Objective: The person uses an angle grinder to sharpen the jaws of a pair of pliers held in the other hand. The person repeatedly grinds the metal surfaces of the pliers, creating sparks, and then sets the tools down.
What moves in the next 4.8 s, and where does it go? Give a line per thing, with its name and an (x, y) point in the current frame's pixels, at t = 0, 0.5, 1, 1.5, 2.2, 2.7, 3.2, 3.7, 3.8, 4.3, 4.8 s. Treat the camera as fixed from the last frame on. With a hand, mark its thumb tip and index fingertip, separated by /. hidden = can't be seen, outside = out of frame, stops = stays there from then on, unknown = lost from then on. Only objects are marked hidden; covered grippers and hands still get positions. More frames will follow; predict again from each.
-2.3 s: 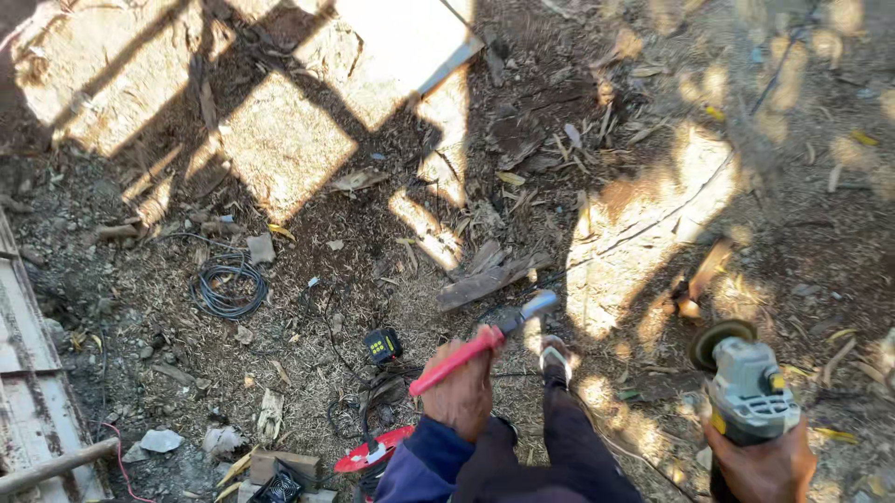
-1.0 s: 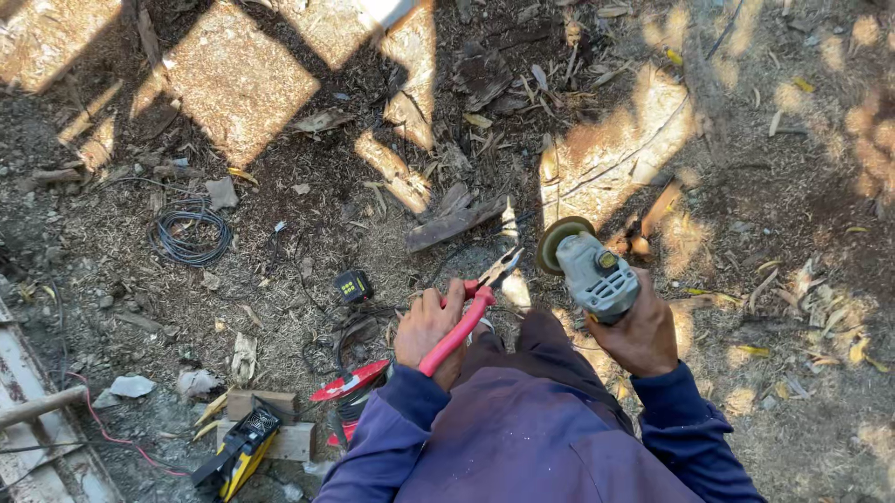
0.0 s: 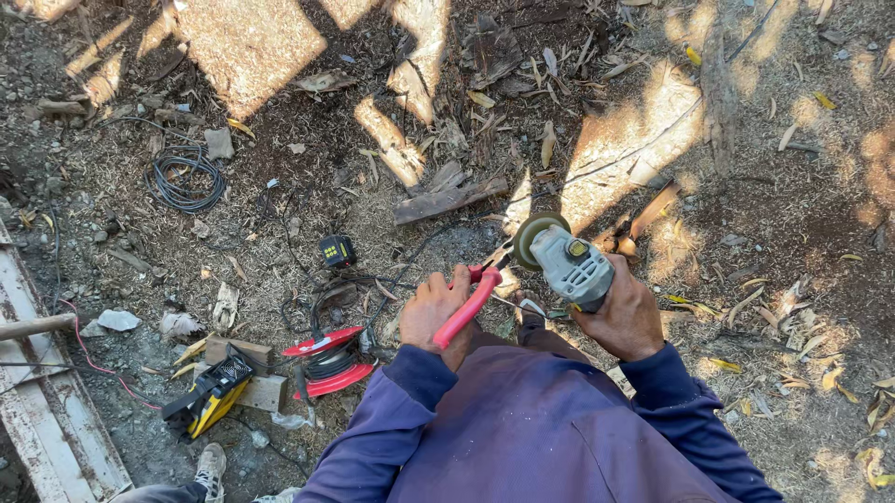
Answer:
red-handled pliers: (484, 278) (524, 276) (534, 274) (541, 273) (554, 276) (557, 283) (571, 293) (578, 293) stops
gray angle grinder: (569, 265) (602, 266) (613, 265) (623, 262) (631, 262) (671, 252) (689, 274) (687, 276) (689, 276) (689, 274) (680, 276)
left hand: (465, 308)/(458, 264) (499, 307)/(496, 265) (508, 309)/(506, 265) (517, 310)/(513, 262) (532, 304)/(524, 264) (535, 298)/(533, 265) (565, 303)/(552, 275) (563, 304)/(559, 275) (560, 305)/(557, 276) (566, 307)/(562, 275) (564, 314)/(565, 282)
right hand: (571, 309)/(599, 260) (605, 311)/(635, 267) (615, 307)/(645, 263) (622, 307)/(655, 259) (632, 305)/(664, 257) (662, 296)/(700, 257) (680, 319)/(723, 275) (679, 323)/(718, 279) stops

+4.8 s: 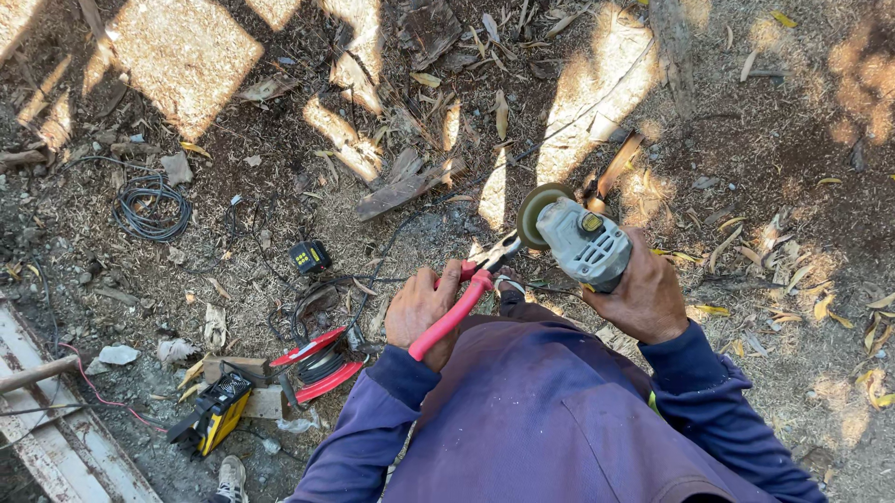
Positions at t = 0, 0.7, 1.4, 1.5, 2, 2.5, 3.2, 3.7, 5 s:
red-handled pliers: (475, 274) (471, 278) (469, 278) (469, 278) (468, 280) (468, 284) (462, 284) stops
left hand: (464, 295)/(459, 263) (450, 312)/(456, 265) (452, 304)/(452, 264) (461, 299)/(453, 267) (467, 289)/(452, 266) (467, 291)/(446, 269) (441, 316)/(446, 272) (438, 315)/(443, 270) (464, 307)/(453, 276)

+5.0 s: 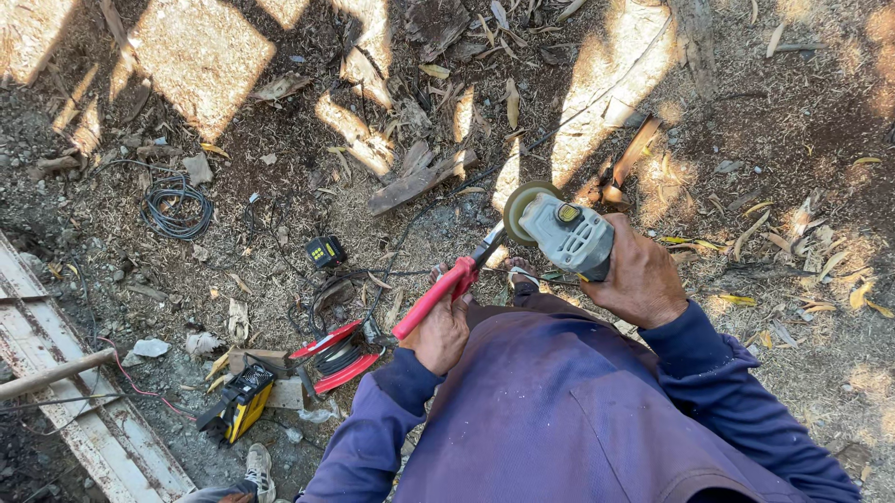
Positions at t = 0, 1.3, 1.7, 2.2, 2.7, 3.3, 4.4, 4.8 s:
gray angle grinder: (564, 232) (602, 210) (581, 224) (567, 235) (555, 245) (555, 244) (547, 246) (547, 243)
left hand: (467, 299)/(456, 267) (469, 300)/(472, 302) (466, 293)/(484, 308) (468, 295)/(485, 310) (480, 302)/(490, 313) (483, 305)/(492, 315) (482, 305)/(473, 308) (475, 302)/(465, 292)
right hand: (578, 274)/(600, 225) (601, 262)/(637, 217) (590, 271)/(615, 220) (582, 279)/(603, 224) (575, 287)/(593, 234) (573, 285)/(591, 232) (567, 286)/(583, 235) (566, 285)/(585, 231)

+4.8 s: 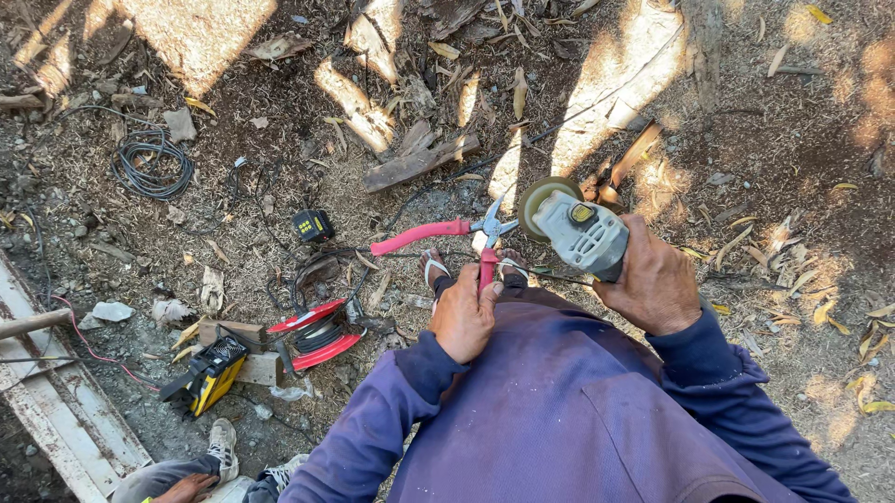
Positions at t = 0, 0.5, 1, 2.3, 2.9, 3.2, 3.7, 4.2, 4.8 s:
red-handled pliers: (475, 240) (467, 233) (442, 227) (378, 215) (361, 227) (358, 233) (347, 241) (348, 233) (364, 241)
gray angle grinder: (578, 231) (565, 229) (525, 231) (447, 224) (486, 210) (452, 207) (415, 203) (413, 224) (411, 225)
left hand: (495, 285)/(484, 275) (483, 282)/(473, 265) (454, 275)/(443, 260) (385, 263)/(381, 248) (356, 238)/(351, 256) (330, 226)/(330, 262) (318, 227)/(315, 261) (325, 226)/(319, 256) (342, 238)/(336, 264)
right hand: (592, 275)/(619, 222) (582, 278)/(608, 227) (545, 280)/(567, 231) (463, 269)/(481, 222) (484, 260)/(519, 212) (459, 247)/(482, 200) (431, 243)/(446, 191) (425, 267)/(440, 217) (416, 269)/(438, 223)

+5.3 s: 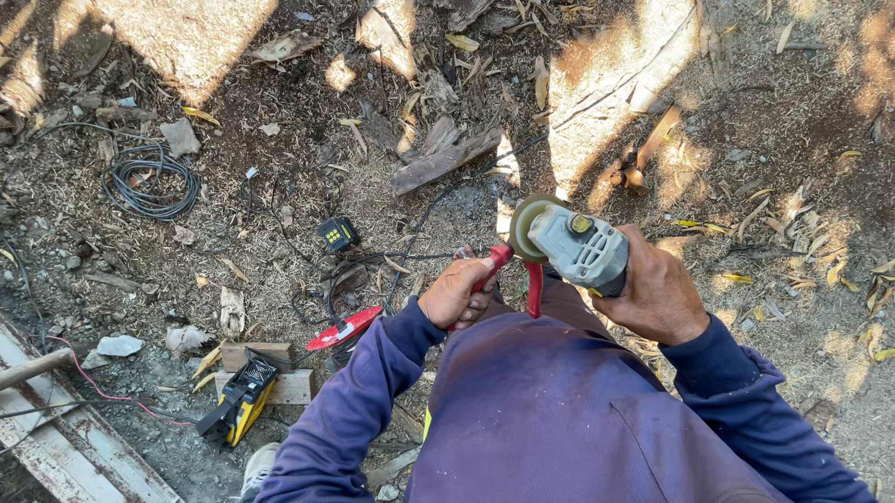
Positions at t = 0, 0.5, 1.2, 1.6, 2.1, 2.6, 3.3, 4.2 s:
red-handled pliers: (512, 260) (511, 257) (509, 255) (509, 255) (509, 255) (510, 254) (509, 254) (507, 238)
gray angle grinder: (575, 243) (572, 241) (570, 239) (572, 239) (572, 240) (574, 239) (573, 241) (599, 241)

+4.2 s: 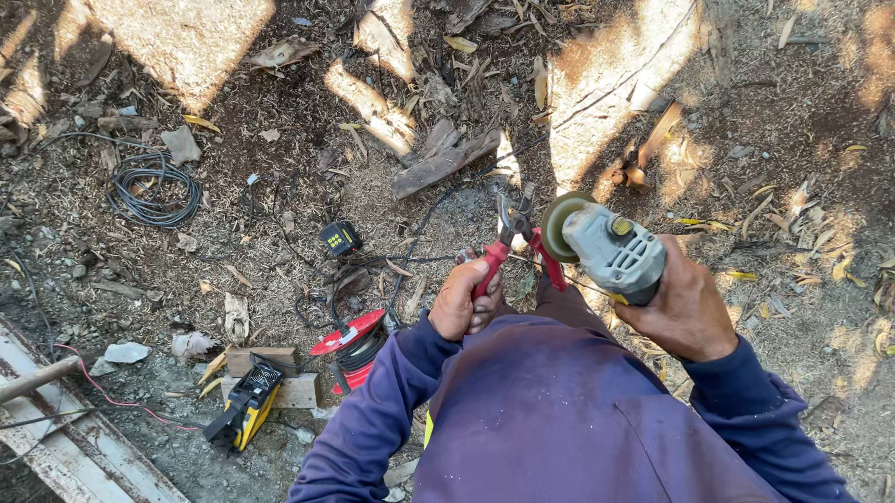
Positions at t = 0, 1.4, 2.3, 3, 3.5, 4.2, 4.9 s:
red-handled pliers: (516, 246) (516, 256) (519, 265) (530, 271) (530, 265) (531, 270) (516, 257)
gray angle grinder: (610, 247) (596, 248) (612, 212) (611, 203) (609, 211) (607, 217) (631, 220)
left hand: (482, 262)/(488, 288) (484, 269)/(488, 298) (480, 280)/(479, 308) (489, 283)/(485, 313) (489, 276)/(484, 306) (489, 281)/(484, 311) (481, 272)/(487, 304)
right hand: (611, 303)/(635, 245) (602, 300)/(625, 245) (612, 264)/(647, 207) (614, 257)/(646, 194) (618, 259)/(646, 195) (617, 262)/(644, 205) (635, 268)/(671, 218)

